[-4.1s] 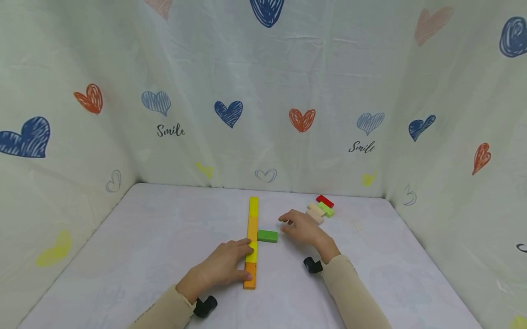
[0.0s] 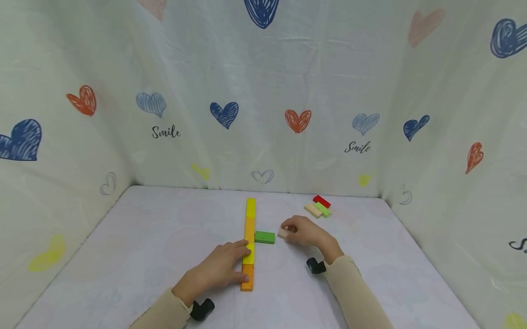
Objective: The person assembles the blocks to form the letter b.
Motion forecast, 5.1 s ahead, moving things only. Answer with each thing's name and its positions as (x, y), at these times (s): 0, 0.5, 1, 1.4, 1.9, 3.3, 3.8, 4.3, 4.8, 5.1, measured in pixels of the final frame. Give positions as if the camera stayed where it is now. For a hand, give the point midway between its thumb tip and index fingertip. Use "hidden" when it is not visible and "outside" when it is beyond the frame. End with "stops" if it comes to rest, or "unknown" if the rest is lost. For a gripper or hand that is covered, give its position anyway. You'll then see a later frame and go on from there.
right hand: (281, 235) (279, 241) (278, 242) (277, 243) (277, 242) (288, 233) (298, 220) (305, 211) (310, 209) (311, 211)

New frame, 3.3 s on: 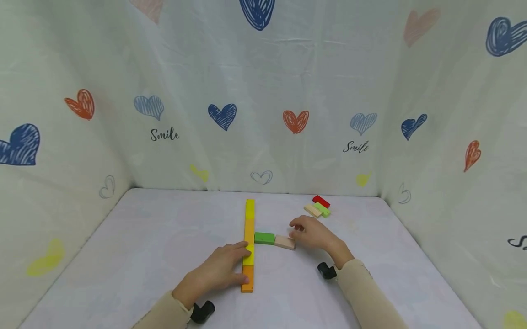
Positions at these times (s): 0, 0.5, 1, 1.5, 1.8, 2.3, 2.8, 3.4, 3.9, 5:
striped natural wooden block: (313, 211) (313, 211) (313, 211) (308, 208) (309, 209) (308, 209) (308, 210) (307, 218) (305, 226) (305, 235)
right hand: (288, 234) (297, 220) (305, 211) (310, 209) (311, 211) (310, 211) (309, 212) (306, 219) (303, 228) (301, 236)

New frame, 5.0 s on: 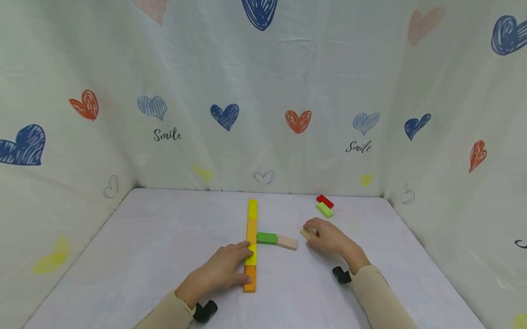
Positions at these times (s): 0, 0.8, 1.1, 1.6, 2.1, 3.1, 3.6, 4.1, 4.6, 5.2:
striped natural wooden block: (307, 235) (308, 242) (309, 242) (308, 250) (306, 254) stops
right hand: (304, 236) (304, 245) (305, 245) (303, 252) (300, 256) (297, 258) (297, 257) (299, 254) (305, 245) (314, 224)

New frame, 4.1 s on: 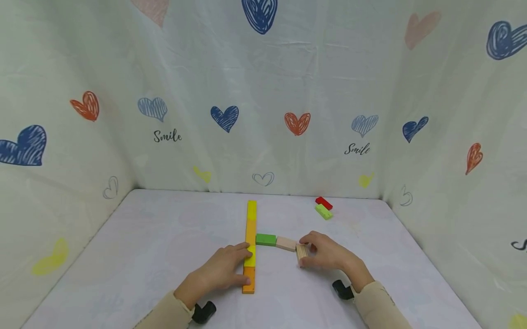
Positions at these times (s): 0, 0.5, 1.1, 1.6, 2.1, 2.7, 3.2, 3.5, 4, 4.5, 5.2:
lime green block: (324, 211) (324, 211) (324, 211) (323, 211) (323, 211) (323, 210) (323, 212) (322, 215) (320, 220) stops
right hand: (298, 255) (304, 246) (313, 226) (318, 216) (322, 214) (323, 215) (323, 216) (324, 219) (321, 225) (319, 222) (316, 223)

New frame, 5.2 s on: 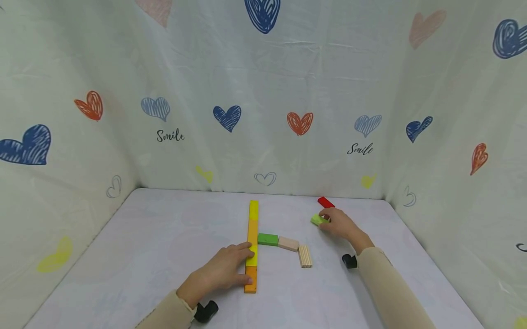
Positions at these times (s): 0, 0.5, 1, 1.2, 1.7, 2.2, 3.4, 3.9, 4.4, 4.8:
lime green block: (319, 220) (311, 226) (299, 235) (292, 242) (279, 263) (270, 279) (268, 286) stops
right hand: (318, 224) (308, 229) (296, 239) (289, 246) (275, 267) (266, 284) (262, 292) stops

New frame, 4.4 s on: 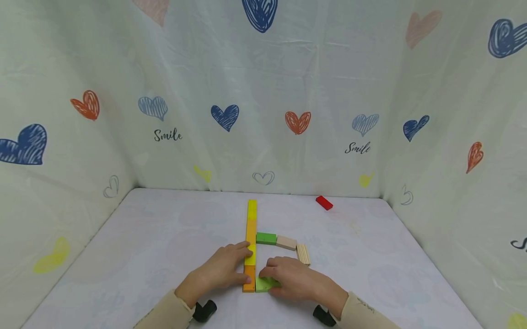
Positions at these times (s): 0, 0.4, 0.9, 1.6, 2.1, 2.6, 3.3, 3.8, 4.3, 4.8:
red block: (324, 203) (324, 203) (324, 203) (324, 203) (324, 202) (323, 202) (324, 202) (324, 202) (324, 205) (324, 214)
right hand: (261, 290) (261, 290) (269, 268) (299, 226) (313, 209) (320, 205) (326, 208) (327, 208) (327, 211) (327, 220)

